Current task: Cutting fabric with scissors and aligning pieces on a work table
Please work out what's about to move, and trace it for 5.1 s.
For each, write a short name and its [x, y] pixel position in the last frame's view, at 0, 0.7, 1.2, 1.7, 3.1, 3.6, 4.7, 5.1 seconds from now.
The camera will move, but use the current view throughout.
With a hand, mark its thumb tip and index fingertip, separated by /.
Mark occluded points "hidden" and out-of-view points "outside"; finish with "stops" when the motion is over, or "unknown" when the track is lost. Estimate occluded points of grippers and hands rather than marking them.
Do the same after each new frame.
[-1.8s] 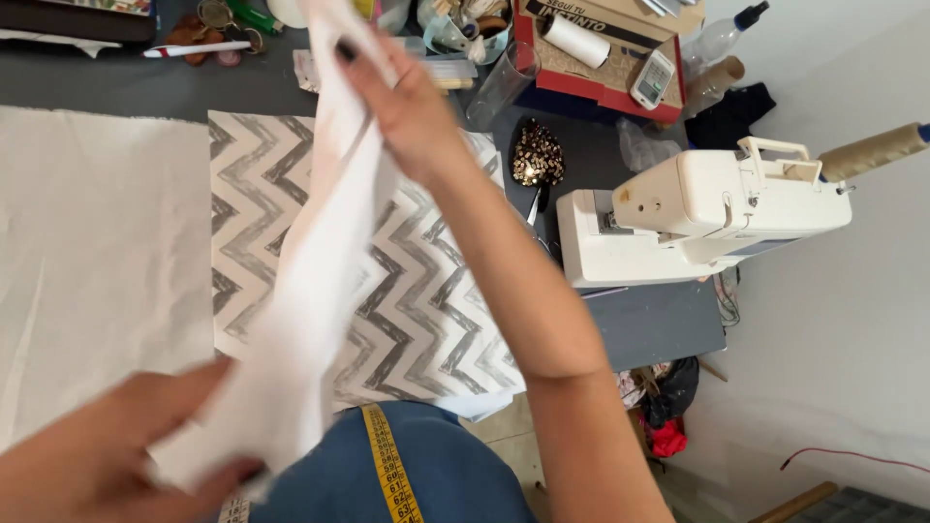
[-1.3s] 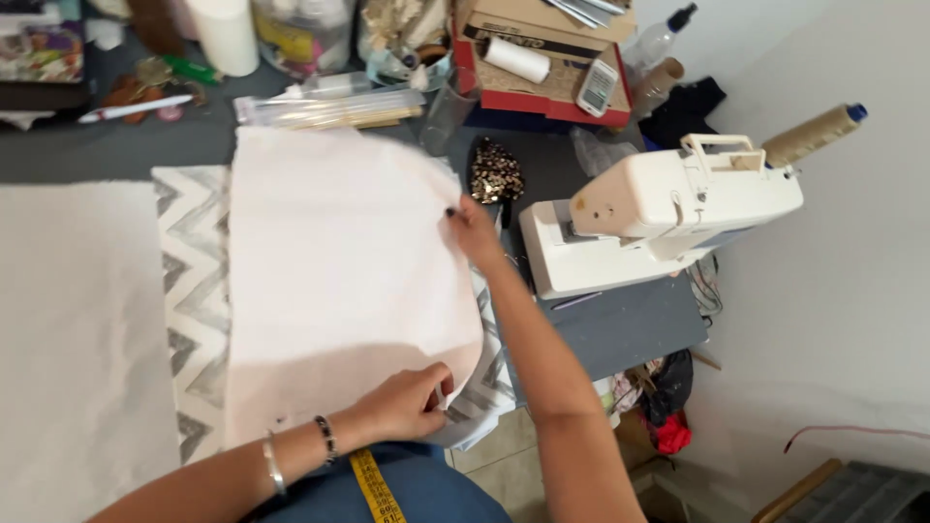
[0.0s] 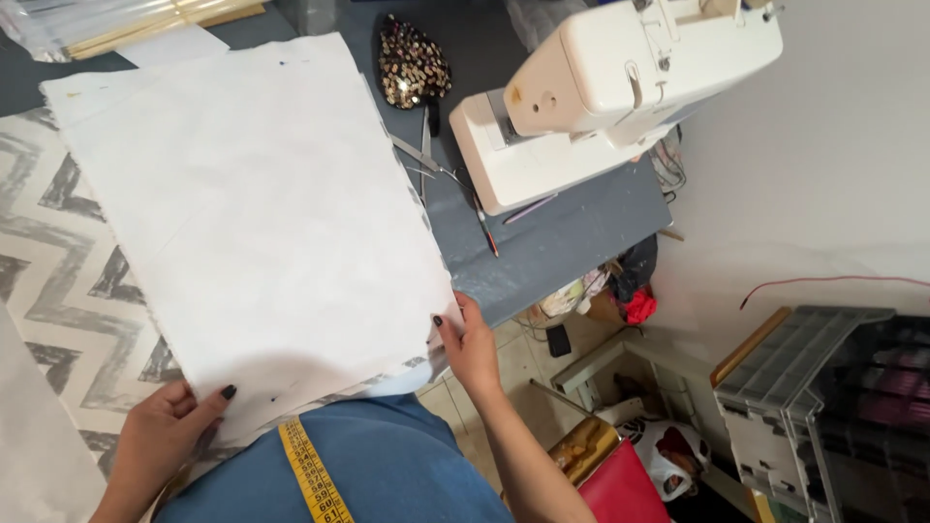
small white fabric panel with pins: [254, 225] [254, 226] [274, 241] [280, 255] [290, 253] [277, 249] [269, 240] [267, 231]
left hand: [227, 393]/[219, 390] [222, 401]/[215, 424] [230, 396]/[211, 423] [242, 410]/[212, 431] [113, 131]/[100, 136] [158, 253]/[122, 251] [233, 375]/[222, 393] [236, 382]/[212, 396]
right hand: [443, 319]/[452, 293] [461, 326]/[456, 318] [445, 315]/[452, 314] [438, 291]/[444, 292] [369, 95]/[369, 88] [404, 199]/[413, 174] [456, 310]/[462, 310] [467, 339]/[479, 340]

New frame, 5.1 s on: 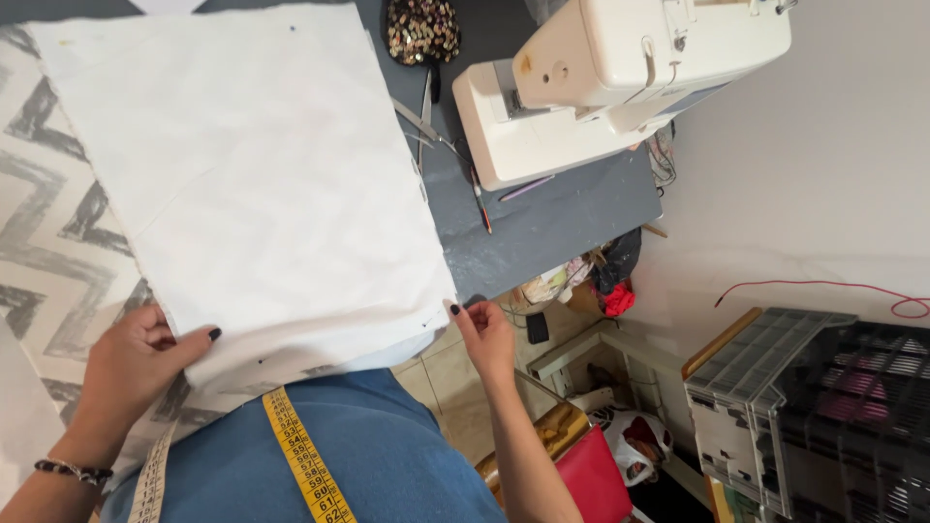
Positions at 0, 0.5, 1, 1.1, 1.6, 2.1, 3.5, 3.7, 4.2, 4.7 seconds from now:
small white fabric panel with pins: [254, 182] [270, 190] [267, 194] [262, 192] [273, 203] [264, 203] [290, 211] [287, 201] [278, 216] [275, 209]
left hand: [214, 336]/[187, 349] [211, 340]/[203, 318] [202, 333]/[196, 334] [201, 328]/[186, 351] [214, 379]/[224, 376] [235, 385]/[198, 417] [115, 76]/[104, 77] [116, 82]/[99, 80] [88, 77]/[62, 75] [119, 332]/[54, 286]
right hand: [455, 310]/[466, 313] [460, 319]/[462, 320] [464, 318]/[457, 325] [462, 316]/[456, 323] [457, 294]/[463, 293] [465, 321]/[469, 311] [372, 95]/[378, 71] [372, 94]/[374, 70] [288, 160]/[289, 113] [232, 221]/[228, 155]

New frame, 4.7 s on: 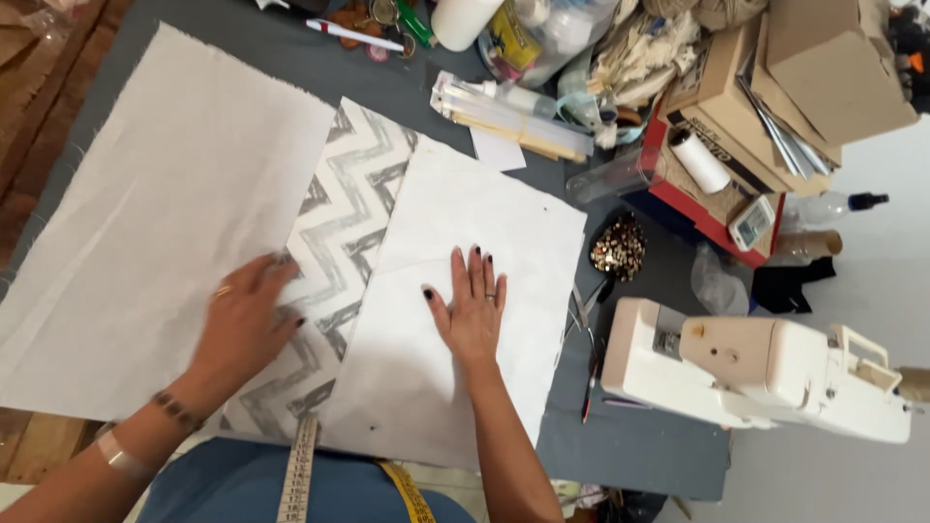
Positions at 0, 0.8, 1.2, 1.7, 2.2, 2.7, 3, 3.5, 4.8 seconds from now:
small white fabric panel with pins: [458, 305] [455, 304] [456, 305] [455, 307] [458, 306] [456, 309] [461, 305] [460, 304] [519, 370]
grey and white chevron fabric: [327, 261] [310, 280] [307, 287] [306, 284] [309, 277] [316, 266] [320, 264] [325, 264] [402, 328]
left hand: [303, 320]/[300, 267] [266, 382]/[270, 374] [265, 367]/[272, 364] [263, 388]/[271, 377] [259, 384]/[265, 375] [272, 359]/[276, 346] [300, 289]/[302, 267] [325, 243]/[312, 212] [411, 293]/[402, 244]
right hand: [425, 294]/[456, 253] [512, 441]/[524, 430] [427, 466]/[407, 458] [519, 453]/[522, 445] [519, 442]/[525, 443] [533, 440]/[531, 435] [576, 433]/[537, 407] [541, 352]/[558, 341] [599, 414]/[607, 400]

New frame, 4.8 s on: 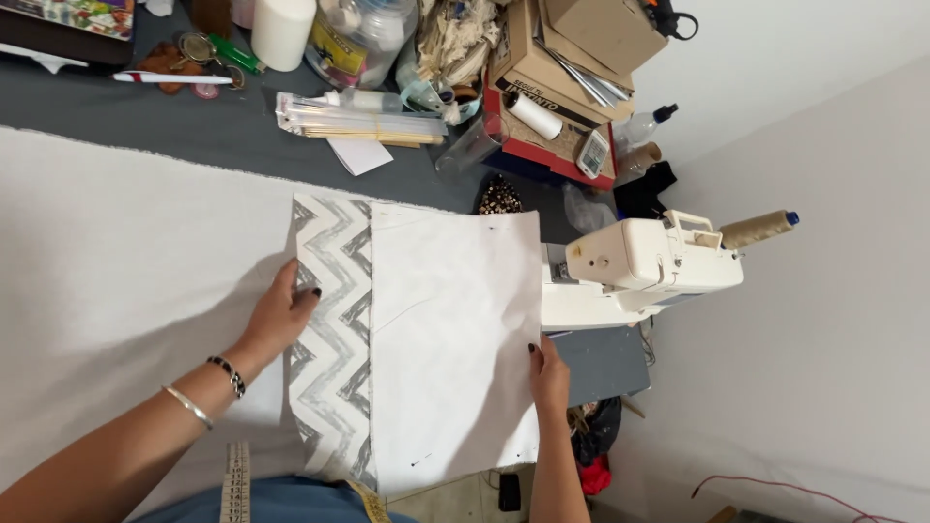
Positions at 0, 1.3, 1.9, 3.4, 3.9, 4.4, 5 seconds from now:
small white fabric panel with pins: [453, 337] [480, 329] [479, 331] [485, 324] [485, 323] [481, 327] [450, 316]
grey and white chevron fabric: [331, 334] [364, 325] [362, 327] [369, 320] stops
left hand: [328, 299]/[304, 258] [343, 286]/[352, 254] [341, 296]/[342, 252] [346, 300]/[346, 244] [340, 296]/[341, 249] [339, 297]/[344, 256] [417, 348]/[422, 295]
right hand: [531, 348]/[535, 335] [564, 353]/[567, 346] [562, 355]/[566, 350] [573, 342]/[580, 338] [569, 342]/[576, 338] [563, 341]/[571, 336] [475, 344]/[472, 331]

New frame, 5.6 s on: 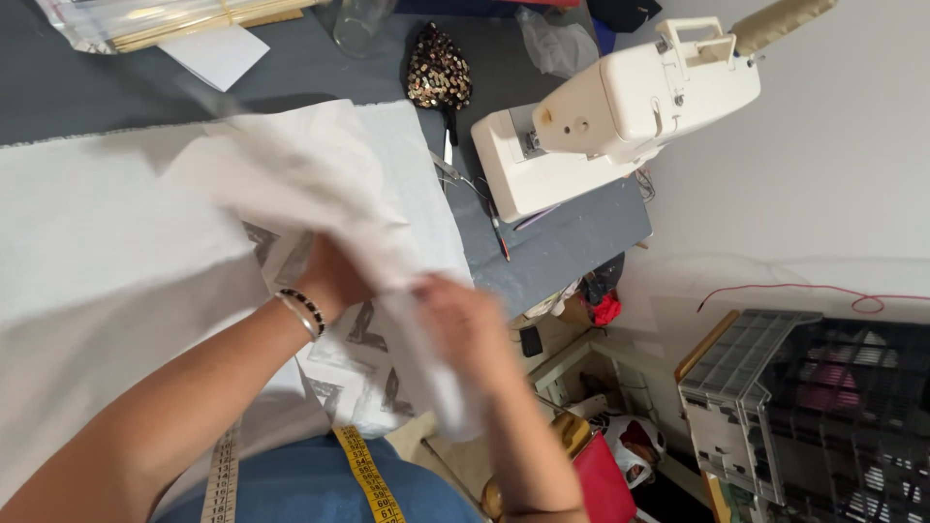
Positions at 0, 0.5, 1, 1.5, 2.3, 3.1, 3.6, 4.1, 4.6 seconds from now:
small white fabric panel with pins: [327, 225] [456, 238] stops
grey and white chevron fabric: [341, 298] [315, 274] stops
large white fabric sheet: [145, 298] [145, 298] [145, 298] [176, 295] [186, 292] [172, 287] [144, 299] [124, 316] [109, 299]
left hand: [390, 298]/[391, 227] [384, 291]/[382, 211] [352, 267]/[348, 201] [272, 146]/[247, 114] [272, 179]/[286, 194] [221, 133]/[219, 128] [175, 126]/[179, 137] [226, 148]/[202, 138] [244, 161]/[231, 136]
right hand: [420, 302]/[407, 285] [559, 223]/[561, 208] [357, 263]/[371, 219] [354, 252]/[371, 210] [353, 247]/[372, 207] [353, 248]/[372, 207] [354, 248]/[371, 206] [351, 258]/[372, 214] [357, 258]/[371, 214]

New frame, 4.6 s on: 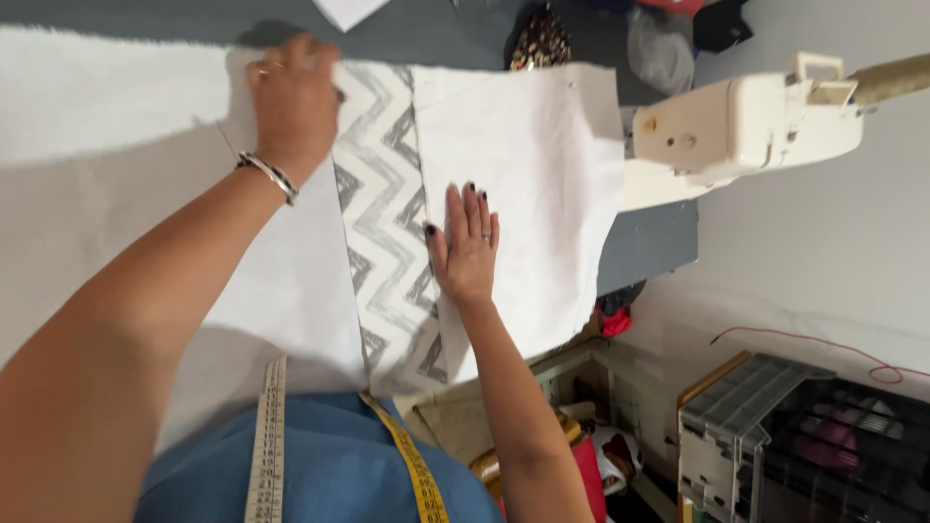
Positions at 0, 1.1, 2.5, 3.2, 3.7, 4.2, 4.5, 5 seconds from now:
small white fabric panel with pins: [516, 211] [516, 211] [512, 214] [514, 221] [517, 220] [502, 220] [498, 218] [495, 226]
grey and white chevron fabric: [388, 221] [388, 221] [388, 221] [388, 221] [386, 230] [359, 230] [352, 230] [352, 233]
large white fabric sheet: [189, 218] [268, 358] [237, 357] [183, 343] [161, 292] [131, 310] [128, 292] [140, 273]
left hand: [341, 109]/[337, 82] [425, 347]/[425, 313] [394, 399]/[394, 360] [190, 460]/[136, 432] outside outside outside [152, 67]/[160, 41]
right hand: [429, 229]/[452, 189] [508, 387]/[507, 364] [516, 354]/[511, 348] [521, 353]/[512, 345] [525, 347]/[519, 348] [506, 356]/[500, 359] [502, 353]/[495, 353] [494, 344]/[492, 355]

